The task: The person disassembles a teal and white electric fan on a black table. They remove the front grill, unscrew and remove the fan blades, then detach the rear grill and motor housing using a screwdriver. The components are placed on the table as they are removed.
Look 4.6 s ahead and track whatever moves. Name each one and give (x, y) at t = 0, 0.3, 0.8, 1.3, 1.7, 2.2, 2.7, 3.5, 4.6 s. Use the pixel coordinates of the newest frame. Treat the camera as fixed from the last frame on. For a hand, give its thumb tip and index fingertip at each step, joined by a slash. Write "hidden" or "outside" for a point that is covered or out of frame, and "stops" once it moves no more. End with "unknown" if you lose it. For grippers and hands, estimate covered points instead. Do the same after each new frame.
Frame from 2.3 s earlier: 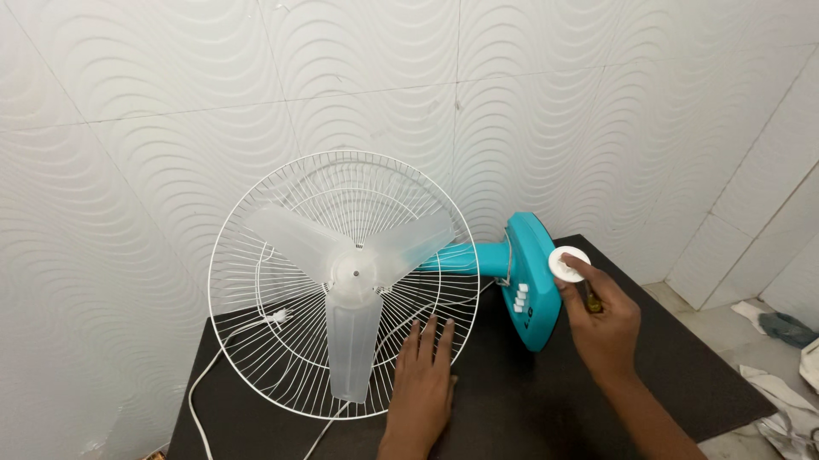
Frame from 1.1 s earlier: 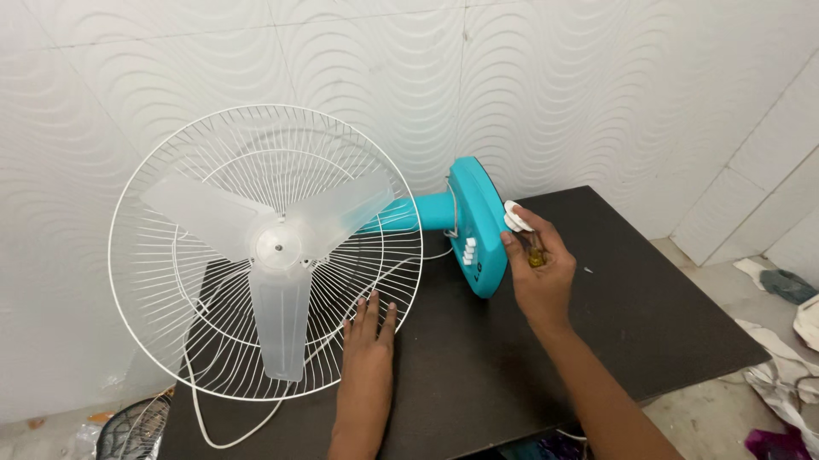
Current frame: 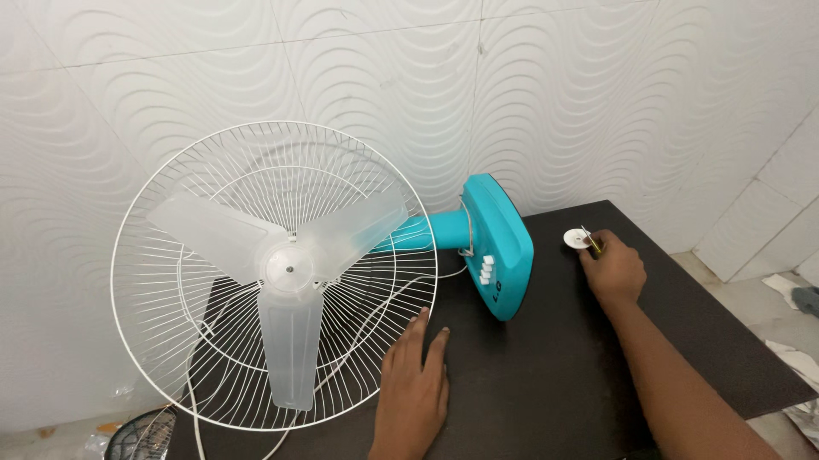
yellow-handled screwdriver: (594, 245) (595, 245) (505, 302) (377, 383) (398, 371) (385, 275) (364, 274) (365, 271) (658, 250)
translucent three-blade fan propeller: (289, 270) (289, 270) (289, 270) (299, 273) (316, 273) (321, 275) (326, 272) (323, 272) (597, 247)
left hand: (440, 368)/(442, 330) (441, 368)/(442, 331) (325, 321)/(309, 303) (292, 282)/(304, 279) (303, 279)/(319, 275) (316, 278)/(327, 275) (320, 278)/(326, 275) (316, 280)/(325, 277) (564, 320)/(562, 275)
right hand: (581, 254)/(593, 239) (575, 256)/(593, 242) (536, 278)/(527, 317) (365, 386)/(380, 388) (378, 371)/(411, 390) (351, 273)/(360, 297) (330, 272)/(328, 284) (335, 271)/(330, 283) (624, 250)/(609, 265)

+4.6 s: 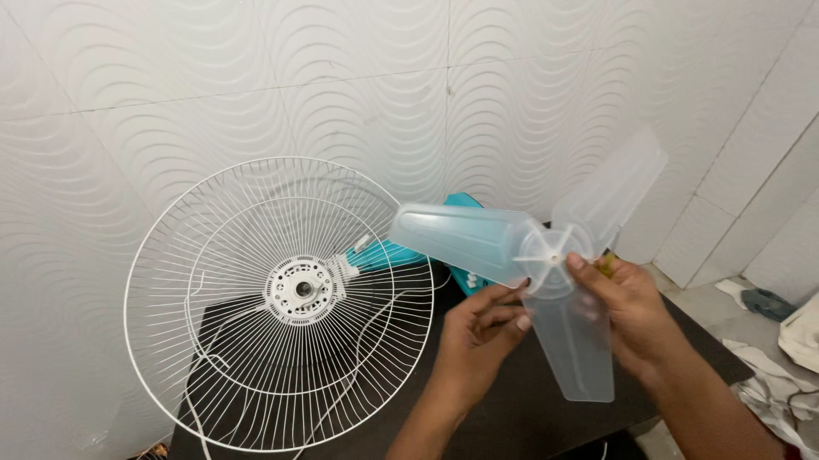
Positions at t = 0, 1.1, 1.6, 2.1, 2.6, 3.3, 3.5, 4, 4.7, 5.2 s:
yellow-handled screwdriver: (607, 259) (624, 291) (625, 299) (437, 360) (395, 395) (354, 335) (358, 334) (353, 339) stops
translucent three-blade fan propeller: (554, 258) (580, 284) (558, 301) stops
white plastic grill lock nut: (303, 290) (303, 290) (303, 290) (309, 300) (309, 303) (320, 305) stops
left hand: (528, 323)/(526, 284) (425, 359)/(427, 335) (311, 317)/(297, 294) (321, 320)/(297, 284) (317, 328)/(297, 291) (324, 331)/(305, 294) (327, 330)/(304, 293) (332, 328)/(298, 301) (323, 321)/(317, 289) (322, 326)/(293, 312)
right hand: (578, 260)/(568, 275) (593, 284)/(603, 306) (614, 304)/(613, 322) (404, 359)/(408, 351) (383, 392)/(411, 394) (336, 321)/(339, 292) (335, 324)/(342, 298) (342, 326)/(336, 297) (334, 325)/(337, 301) (334, 324)/(339, 308)

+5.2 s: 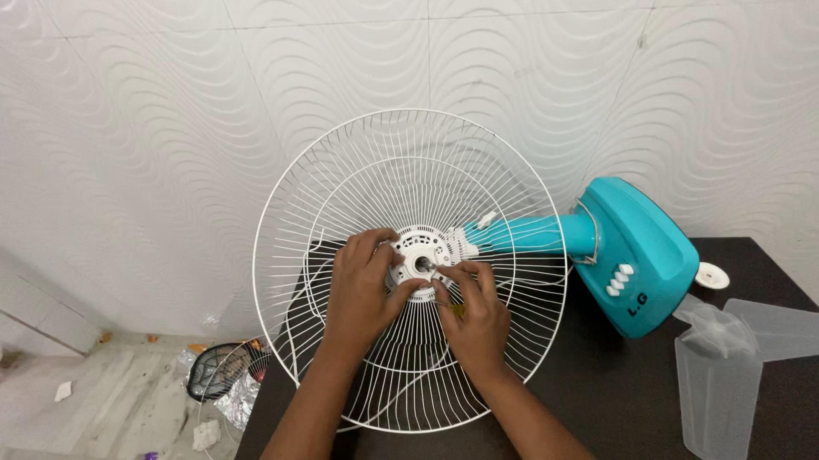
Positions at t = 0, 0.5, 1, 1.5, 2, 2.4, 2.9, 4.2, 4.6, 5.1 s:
left hand: (424, 284)/(397, 262) (430, 282)/(410, 256) (439, 271)/(416, 250) (420, 280)/(426, 239) (434, 293)/(410, 246) (437, 283)/(420, 240) (430, 280)/(434, 237) (437, 280)/(426, 243) (424, 283)/(405, 258) (439, 281)/(410, 255)
right hand: (435, 284)/(444, 268) (436, 283)/(445, 267) (443, 289)/(446, 259) (443, 286)/(445, 272) (443, 286)/(444, 257) (446, 288)/(445, 255) (445, 288)/(443, 257) (445, 290)/(455, 254) (438, 291)/(445, 277) (450, 289)/(454, 270)

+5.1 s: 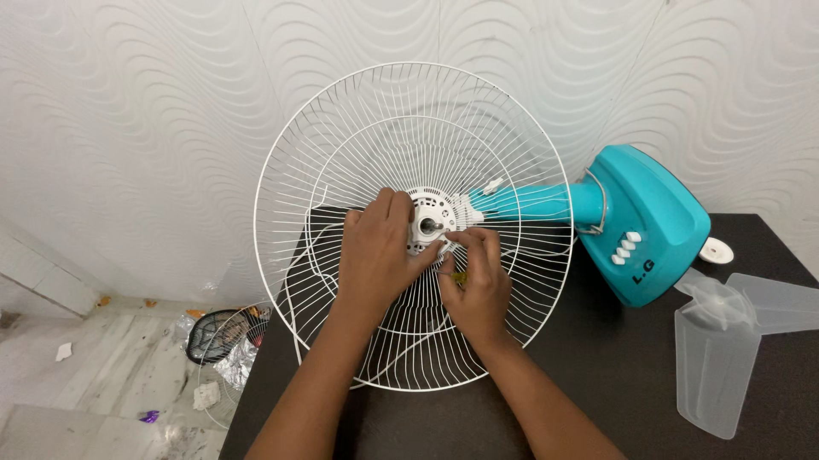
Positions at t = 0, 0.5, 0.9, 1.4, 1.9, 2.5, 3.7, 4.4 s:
left hand: (440, 246)/(411, 218) (438, 250)/(408, 229) (424, 248)/(417, 202) (433, 244)/(413, 207) (435, 249)/(408, 213) (436, 247)/(417, 204) (435, 246)/(415, 201) (442, 243)/(413, 209)
right hand: (450, 255)/(456, 235) (447, 259)/(443, 224) (444, 255)/(446, 241) (447, 255)/(445, 231) (446, 254)/(453, 234) (446, 253)/(451, 231) (448, 253)/(451, 232) (446, 252)/(453, 239)

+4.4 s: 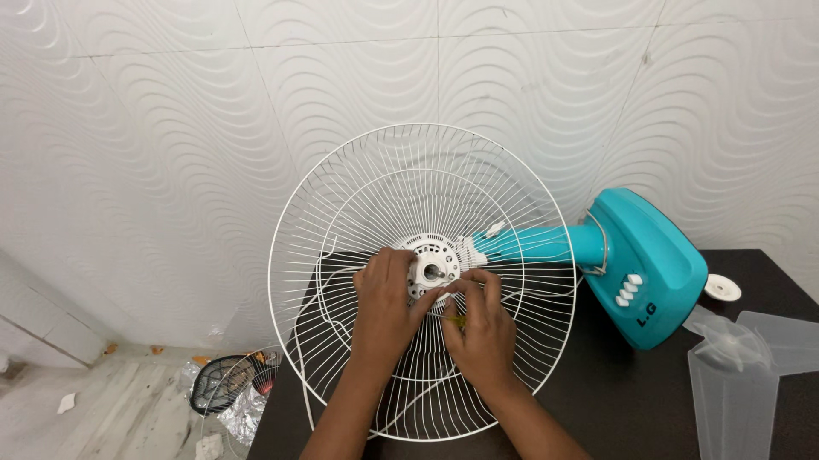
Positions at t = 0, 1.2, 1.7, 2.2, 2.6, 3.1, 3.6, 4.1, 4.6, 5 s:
left hand: (445, 292)/(416, 260) (438, 290)/(413, 276) (440, 287)/(417, 271) (435, 287)/(418, 255) (433, 283)/(411, 277) (436, 289)/(416, 291) (416, 300)/(413, 261) (419, 296)/(412, 274) (435, 299)/(412, 281) (435, 299)/(421, 255)
right hand: (450, 300)/(456, 286) (442, 300)/(453, 287) (446, 299)/(446, 285) (447, 300)/(452, 278) (442, 302)/(454, 273) (444, 300)/(452, 280) (438, 303)/(450, 266) (443, 301)/(453, 286) (442, 305)/(451, 270) (440, 304)/(452, 282)

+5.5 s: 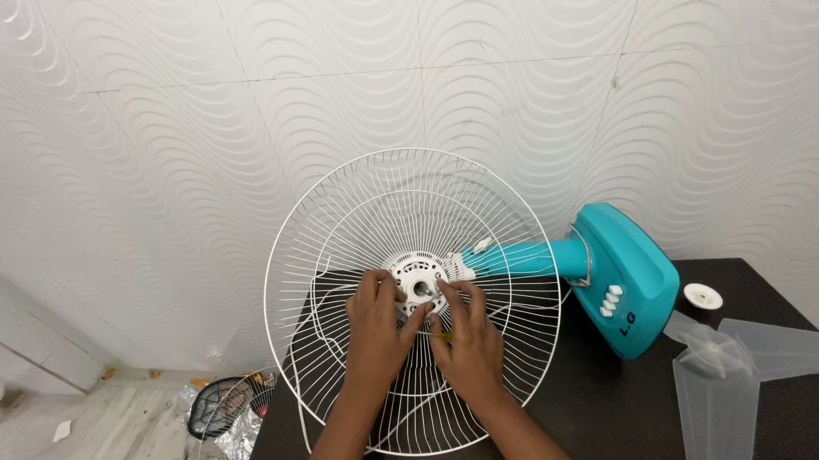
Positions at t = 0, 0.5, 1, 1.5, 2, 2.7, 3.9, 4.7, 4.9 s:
left hand: (429, 308)/(405, 292) (424, 308)/(407, 268) (427, 305)/(403, 287) (425, 308)/(415, 271) (424, 311)/(406, 303) (421, 307)/(396, 285) (428, 313)/(402, 291) (430, 307)/(399, 284) (423, 309)/(401, 299)

